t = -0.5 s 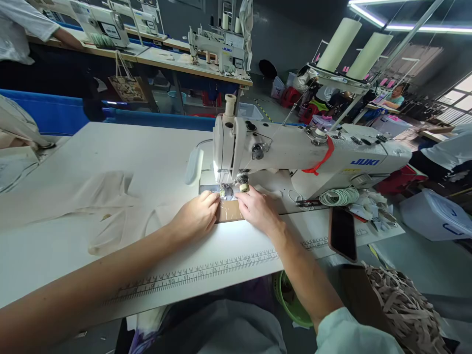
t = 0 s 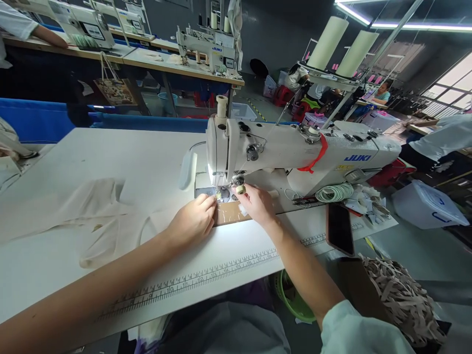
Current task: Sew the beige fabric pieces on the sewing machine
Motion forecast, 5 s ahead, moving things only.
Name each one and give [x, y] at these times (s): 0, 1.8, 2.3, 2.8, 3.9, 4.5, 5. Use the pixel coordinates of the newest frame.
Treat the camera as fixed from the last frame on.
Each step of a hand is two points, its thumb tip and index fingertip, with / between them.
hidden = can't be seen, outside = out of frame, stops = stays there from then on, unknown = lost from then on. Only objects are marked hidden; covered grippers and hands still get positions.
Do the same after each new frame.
beige fabric piece: [151, 224] [175, 318] [159, 318] hidden hidden hidden hidden
beige fabric piece: [88, 200] [88, 200] [88, 200] [88, 200] [88, 200] [88, 200] [96, 211]
left hand: [210, 211]/[212, 211] [85, 347]/[93, 353] unknown
right hand: [235, 190]/[237, 196] [214, 295]/[214, 294] [215, 304]/[219, 304] [262, 193]/[258, 196] [265, 192]/[263, 193] [267, 195]/[265, 197] [268, 193]/[264, 191]

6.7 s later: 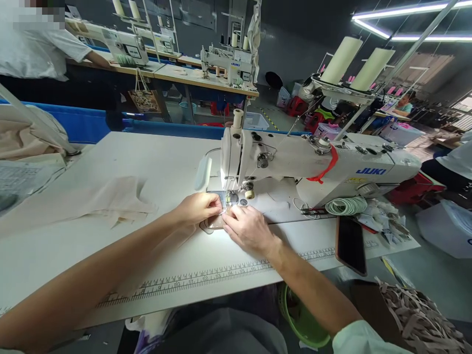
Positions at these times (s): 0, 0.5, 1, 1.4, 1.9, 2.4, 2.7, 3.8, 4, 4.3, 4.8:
beige fabric piece: [181, 226] [182, 227] [185, 222] [179, 225] [179, 221] [180, 214] [182, 210] [180, 243] [152, 259] [133, 264] [136, 259]
right hand: [224, 223]/[228, 222] [227, 222]/[228, 218] [225, 221]/[228, 221] [231, 215]/[230, 213] [241, 206]/[240, 208] [241, 195]/[244, 203] [241, 196]/[243, 204] [221, 213]/[217, 213] [222, 211]/[220, 215] [228, 212]/[229, 215] [230, 217]/[225, 224]

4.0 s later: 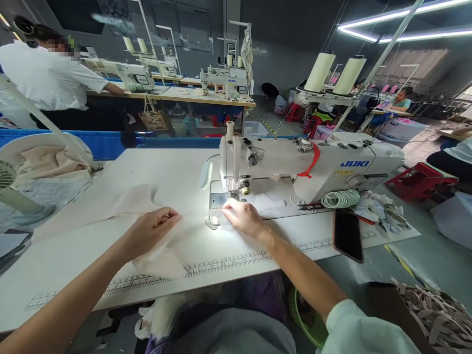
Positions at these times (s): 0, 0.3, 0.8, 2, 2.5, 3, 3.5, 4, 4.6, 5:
beige fabric piece: [166, 251] [151, 256] [154, 251] [162, 254] [192, 233] [190, 229] [191, 229] [192, 228] [185, 222] [183, 221]
left hand: [182, 215]/[176, 226] [158, 225]/[154, 230] [151, 200]/[160, 194] [187, 219]/[184, 228] [225, 207]/[218, 213] [226, 209]/[220, 213] [228, 208]/[222, 214] [226, 208]/[221, 214] [217, 225]/[228, 218] [223, 216]/[226, 214]
right hand: [224, 210]/[223, 214] [231, 212]/[232, 214] [232, 215]/[228, 221] [239, 216]/[230, 222] [230, 225]/[226, 224] [240, 212]/[239, 217] [241, 212]/[241, 218] [236, 218]/[234, 220] [236, 219]/[232, 219] [246, 203]/[241, 204]

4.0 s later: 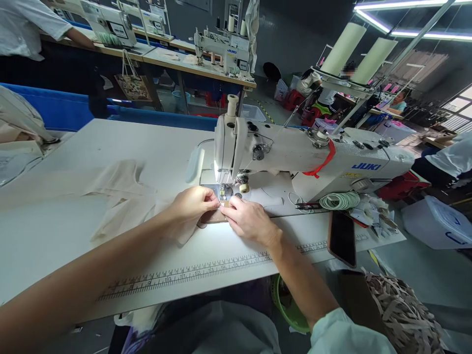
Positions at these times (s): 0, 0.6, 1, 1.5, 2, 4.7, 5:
beige fabric piece: [176, 224] [167, 217] [165, 215] [165, 214] [164, 213] hidden hidden
left hand: [217, 203]/[212, 209] [206, 222]/[219, 214] [214, 211]/[217, 208] [215, 211]/[218, 211] [214, 210]/[217, 209] [213, 302]/[226, 286] [254, 202]/[254, 193]
right hand: [228, 214]/[225, 216] [227, 216]/[223, 215] [240, 198]/[235, 199] [239, 198]/[236, 201] [239, 189]/[240, 197] [263, 196]/[261, 198] [268, 194]/[266, 197]

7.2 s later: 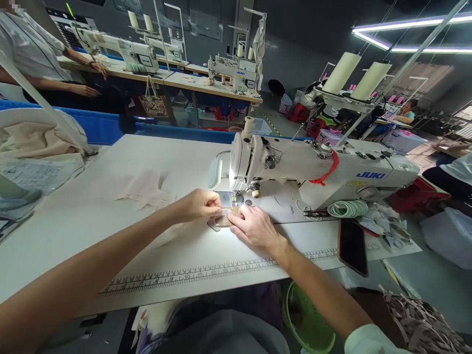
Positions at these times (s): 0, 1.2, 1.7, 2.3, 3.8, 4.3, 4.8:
beige fabric piece: [181, 221] [181, 227] [173, 232] [182, 215] [188, 203] [187, 237] [173, 247]
left hand: [224, 211]/[215, 215] [222, 210]/[219, 214] [224, 224]/[228, 223] [225, 215]/[230, 213] [225, 204]/[226, 205] [217, 211]/[207, 223] [202, 225]/[196, 230]
right hand: [229, 226]/[231, 219] [234, 219]/[231, 213] [228, 221]/[232, 218] [244, 206]/[242, 204] [249, 197]/[250, 205] [212, 227]/[229, 225] [224, 218]/[222, 223]

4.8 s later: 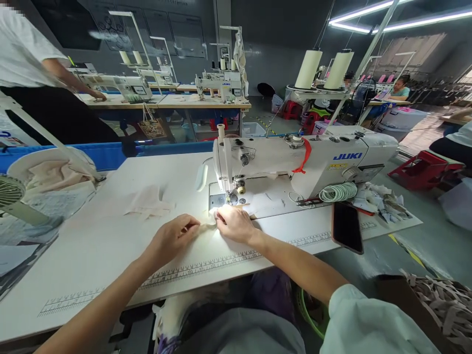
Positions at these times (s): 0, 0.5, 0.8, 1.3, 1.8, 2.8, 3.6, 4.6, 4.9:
beige fabric piece: [173, 246] [146, 250] [133, 251] [135, 244] [153, 233] [189, 228] [176, 228] [180, 222] [180, 223]
left hand: [198, 226]/[195, 231] [161, 228]/[159, 233] [155, 210]/[164, 210] unknown
right hand: [221, 218]/[219, 223] [222, 213]/[219, 218] [228, 210]/[226, 214] [242, 214]/[235, 217] [235, 222]/[228, 221] [242, 216]/[235, 217] [234, 216]/[230, 216] [249, 206]/[241, 209] [248, 205]/[240, 207]

